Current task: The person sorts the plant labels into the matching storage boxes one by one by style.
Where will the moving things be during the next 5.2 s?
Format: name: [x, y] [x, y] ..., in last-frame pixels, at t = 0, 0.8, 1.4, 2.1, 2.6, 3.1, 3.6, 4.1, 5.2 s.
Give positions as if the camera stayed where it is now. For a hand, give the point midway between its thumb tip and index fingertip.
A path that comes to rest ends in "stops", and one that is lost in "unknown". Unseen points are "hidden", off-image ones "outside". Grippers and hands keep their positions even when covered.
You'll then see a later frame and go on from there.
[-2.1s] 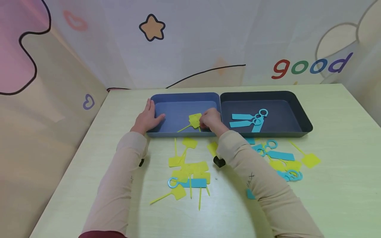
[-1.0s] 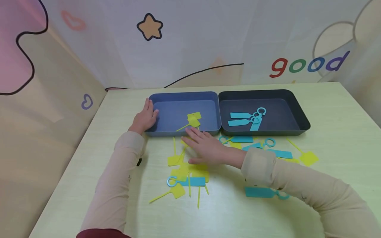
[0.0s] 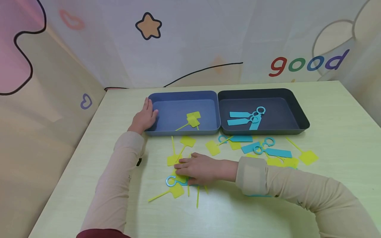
yellow T-shaped plant label: [179, 177] [184, 179] [184, 177] [188, 167] [185, 123] [189, 110] [190, 117] stops
right hand: [186, 175] [189, 175] [186, 173] [185, 157] [189, 118] [195, 109] [195, 114] [194, 114] [189, 156]

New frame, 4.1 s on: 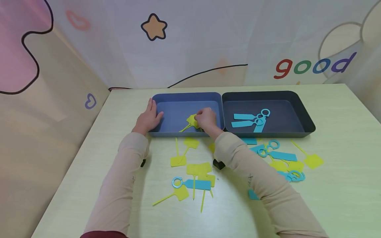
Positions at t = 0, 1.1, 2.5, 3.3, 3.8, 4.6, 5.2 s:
yellow T-shaped plant label: [194, 169] [194, 169] [194, 169] [191, 171] [189, 173] [193, 168] [186, 191]
right hand: [197, 116] [193, 157] [198, 182] [194, 175] [196, 172] [187, 187] [193, 180]

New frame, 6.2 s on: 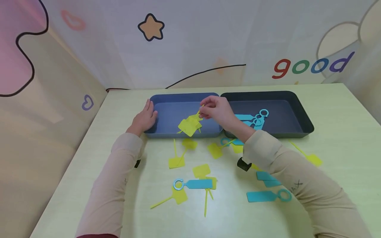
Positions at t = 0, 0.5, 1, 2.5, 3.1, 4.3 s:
yellow T-shaped plant label: [188, 128] [178, 120] [181, 127] stops
right hand: [200, 109] [199, 111] [200, 116] [190, 146] [195, 173] [201, 179]

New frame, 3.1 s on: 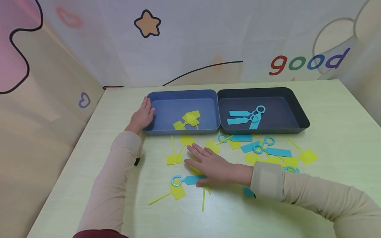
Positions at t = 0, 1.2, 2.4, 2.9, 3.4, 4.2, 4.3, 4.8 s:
blue ring-top plant label: [192, 180] [190, 181] [214, 117] [249, 111] [252, 119] stops
right hand: [193, 170] [198, 176] [218, 119] [250, 112] [254, 118] [253, 116] [253, 113] unknown

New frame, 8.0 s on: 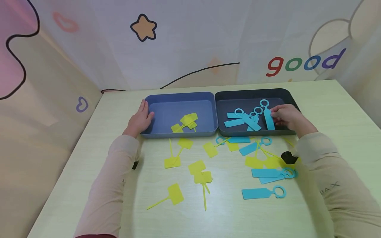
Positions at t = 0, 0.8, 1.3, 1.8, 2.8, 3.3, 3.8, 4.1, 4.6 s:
blue ring-top plant label: [270, 173] [270, 173] [270, 173] [270, 173] [263, 172] [263, 174] [268, 171] [264, 148] [258, 110]
right hand: [264, 114] [263, 118] [269, 105] [262, 129] [262, 170] [263, 171] [265, 164] [259, 143] [257, 108]

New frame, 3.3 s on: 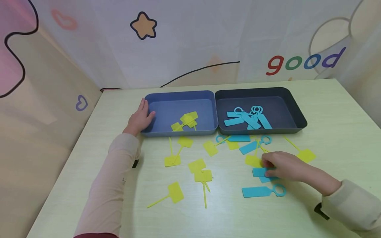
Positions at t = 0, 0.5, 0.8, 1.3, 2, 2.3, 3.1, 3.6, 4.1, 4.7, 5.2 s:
blue ring-top plant label: [263, 173] [268, 170] [264, 146] [258, 109] [260, 112] stops
right hand: [263, 169] [265, 163] [259, 142] [257, 106] [261, 112] [261, 114] [268, 105] [258, 121] [260, 162] [265, 174] [265, 175]

